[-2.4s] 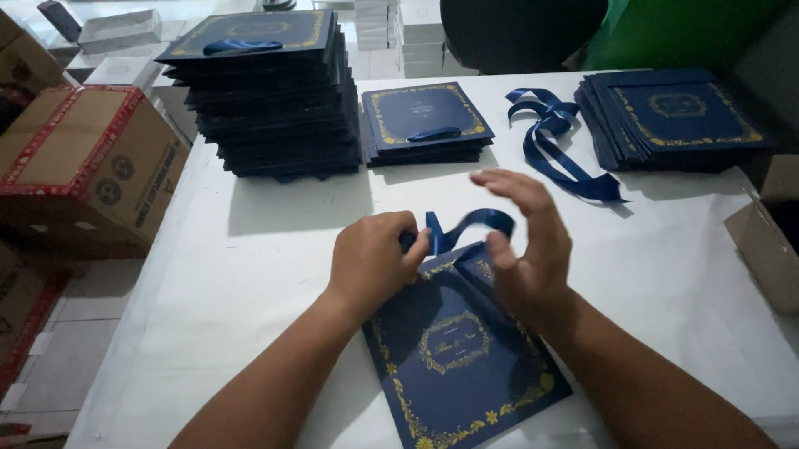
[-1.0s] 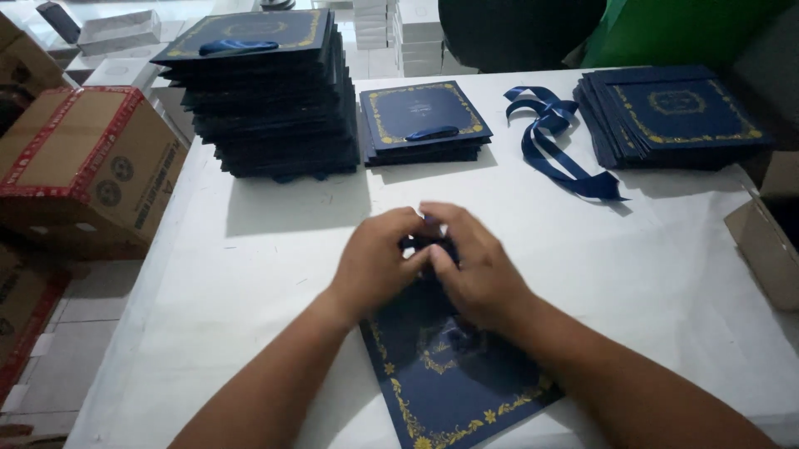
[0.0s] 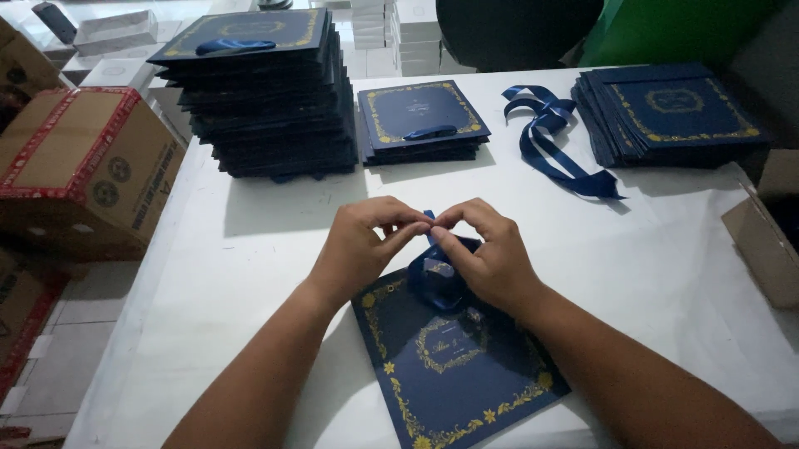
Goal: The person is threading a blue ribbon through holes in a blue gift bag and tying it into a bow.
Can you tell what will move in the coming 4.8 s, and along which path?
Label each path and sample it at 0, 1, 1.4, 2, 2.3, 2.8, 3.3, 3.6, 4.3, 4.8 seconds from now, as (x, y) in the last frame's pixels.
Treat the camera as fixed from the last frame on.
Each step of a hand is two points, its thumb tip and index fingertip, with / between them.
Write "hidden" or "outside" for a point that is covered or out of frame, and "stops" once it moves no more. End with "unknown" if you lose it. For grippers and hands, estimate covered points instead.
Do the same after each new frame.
navy gift bag with gold border: (456, 345) (456, 345) (456, 345) (456, 345) (456, 345) (454, 346) (459, 329) (459, 329) (467, 332) (472, 336)
blue satin ribbon: (436, 268) (435, 273) (438, 276) (435, 278) (436, 280) (426, 284) (436, 236) (436, 232) (442, 239) (431, 272)
left hand: (427, 222)/(431, 216) (417, 228)/(429, 222) (429, 239)/(432, 228) (428, 233)/(433, 230) (413, 233)/(422, 240) (393, 284)/(381, 284) (406, 267)/(406, 274) (394, 261)/(406, 270) (411, 286)/(417, 281) (404, 268)/(400, 258)
right hand: (435, 227)/(434, 227) (433, 233)/(429, 238) (430, 222)/(424, 225) (437, 225)/(431, 224) (428, 232)/(424, 231) (405, 282)/(407, 279) (416, 274)/(423, 277) (414, 275)/(419, 279) (417, 284)/(423, 282) (399, 296)/(422, 267)

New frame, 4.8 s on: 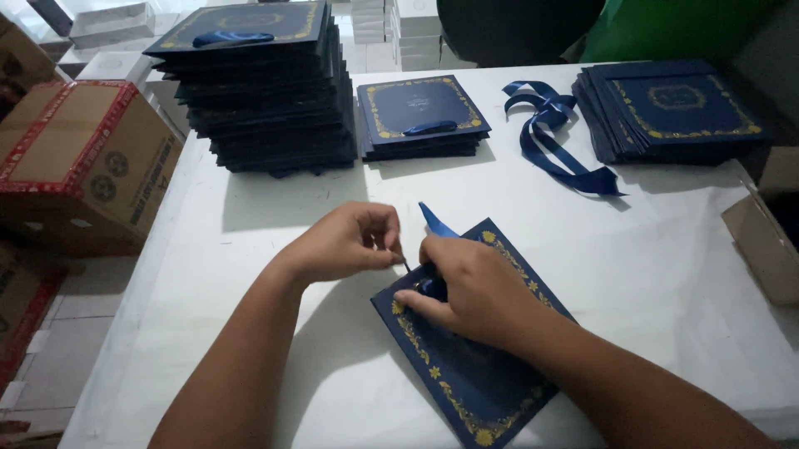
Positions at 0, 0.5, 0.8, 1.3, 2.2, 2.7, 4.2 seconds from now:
navy gift bag with gold border: (472, 333) (456, 334) (456, 334) (444, 339) (430, 336) (433, 336) (439, 352)
blue satin ribbon: (431, 268) (437, 288) (441, 302) (428, 289) (416, 271) (415, 256) (422, 257)
left hand: (404, 264)/(399, 255) (371, 215)/(358, 232) (401, 245)/(376, 259) (364, 218)/(359, 220) (392, 273)/(400, 250) (384, 270)/(387, 255) (389, 237)/(377, 231)
right hand: (398, 292)/(421, 264) (475, 189)/(467, 184) (439, 243)/(459, 244) (468, 204)/(473, 209) (438, 279)/(434, 255) (447, 266)/(450, 251) (450, 206)/(456, 209)

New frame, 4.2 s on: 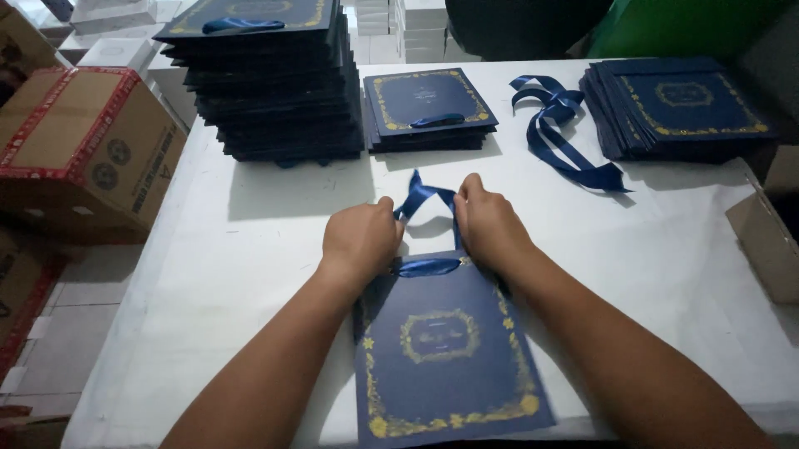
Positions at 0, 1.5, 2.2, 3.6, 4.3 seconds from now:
blue satin ribbon: (427, 249) (423, 236) stops
left hand: (395, 229)/(383, 223) (412, 177)/(415, 166) (419, 178)/(420, 167) (420, 195)/(427, 186) (417, 185)/(428, 182)
right hand: (456, 199)/(462, 202) (427, 179)/(420, 178) (430, 185)/(423, 187) (406, 201)/(407, 202) (415, 192)/(403, 189)

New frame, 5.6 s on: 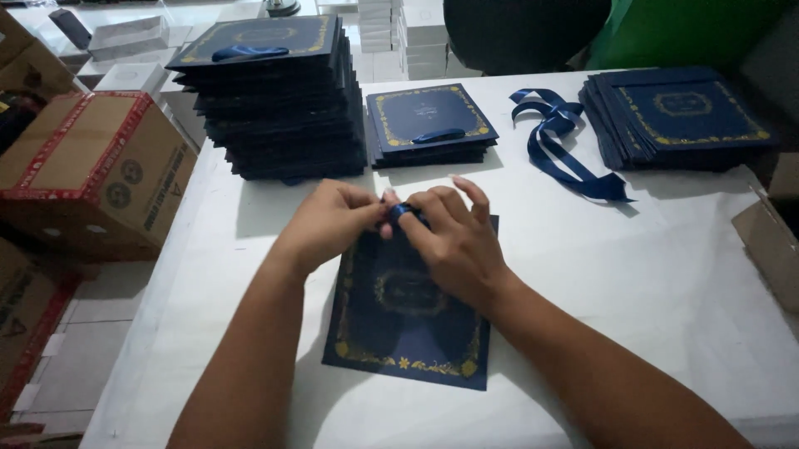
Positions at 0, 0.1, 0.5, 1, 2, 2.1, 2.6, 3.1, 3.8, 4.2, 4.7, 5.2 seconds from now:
navy gift bag with gold border: (412, 294) (408, 302) (404, 315) (387, 301) (384, 310) (386, 309) (391, 308) (391, 307) (403, 308) (405, 306) (401, 308) (399, 315)
blue satin ribbon: (401, 216) (394, 227) (382, 247) (389, 226) (393, 230) (395, 226) (406, 212) (409, 213) (420, 206) (424, 203) (420, 210) (420, 216)
left hand: (390, 209)/(395, 220) (388, 232)/(392, 243) (378, 252)/(376, 264) (385, 227)/(379, 203) (401, 219)/(363, 146) (395, 215)/(365, 138) (403, 218)/(396, 143) (402, 215)/(403, 151) (419, 209)/(408, 145) (427, 204)/(423, 174) (413, 198)/(418, 199) (419, 214)/(422, 206)
right hand: (403, 222)/(406, 222) (394, 233)/(398, 235) (381, 248)/(390, 255) (400, 238)/(404, 238) (408, 220)/(405, 229) (412, 216)/(407, 225) (416, 215)/(407, 224) (419, 219)/(408, 221) (429, 200)/(421, 189) (428, 199)/(425, 193) (426, 208)/(429, 200) (426, 215)/(424, 205)

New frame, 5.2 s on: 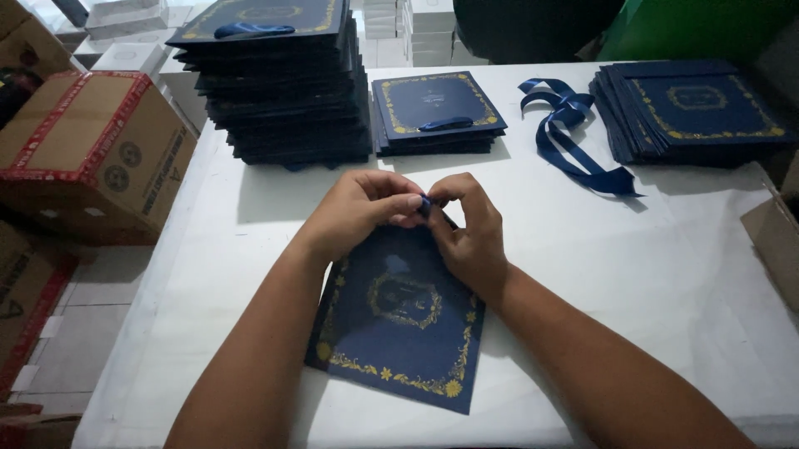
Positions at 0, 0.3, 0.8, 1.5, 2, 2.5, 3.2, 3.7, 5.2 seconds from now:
navy gift bag with gold border: (402, 306) (403, 307) (402, 314) (402, 313) (402, 313) (402, 313) (402, 313) (402, 313) (464, 324)
blue satin ribbon: (426, 206) (421, 209) (416, 215) (429, 201) (434, 214) (433, 216) (434, 220) (434, 218) (479, 324)
left hand: (424, 204)/(427, 196) (416, 203)/(422, 199) (405, 172)/(406, 171) (426, 191)/(437, 215) (431, 191)/(438, 217) (429, 197)/(437, 210) (438, 203)/(447, 212) (430, 201)/(440, 216) (441, 408)/(439, 388)
right hand: (432, 205)/(431, 195) (428, 206)/(431, 195) (420, 202)/(425, 183) (436, 197)/(434, 185) (426, 202)/(428, 177) (438, 193)/(440, 182) (434, 196)/(437, 191) (447, 191)/(445, 185) (495, 332)/(471, 307)

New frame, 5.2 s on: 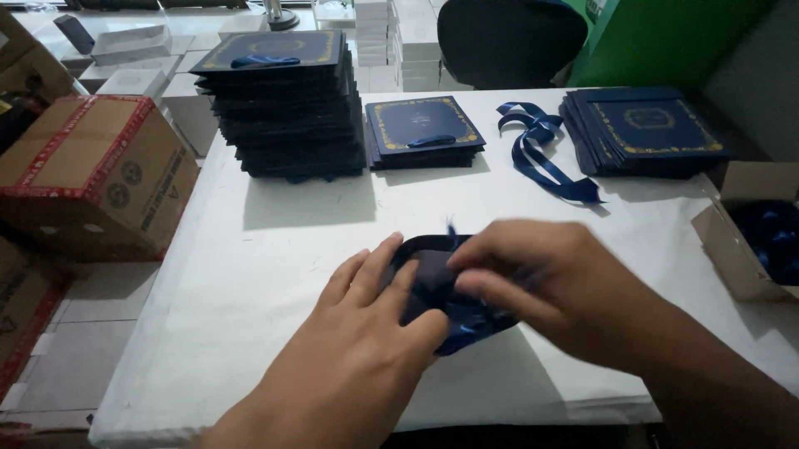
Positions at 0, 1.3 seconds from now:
navy gift bag with gold border: (447, 297) (495, 247)
blue satin ribbon: (456, 284) (504, 282)
left hand: (426, 357)/(425, 343) (469, 306)/(478, 292)
right hand: (467, 288)/(450, 273) (553, 281)/(504, 244)

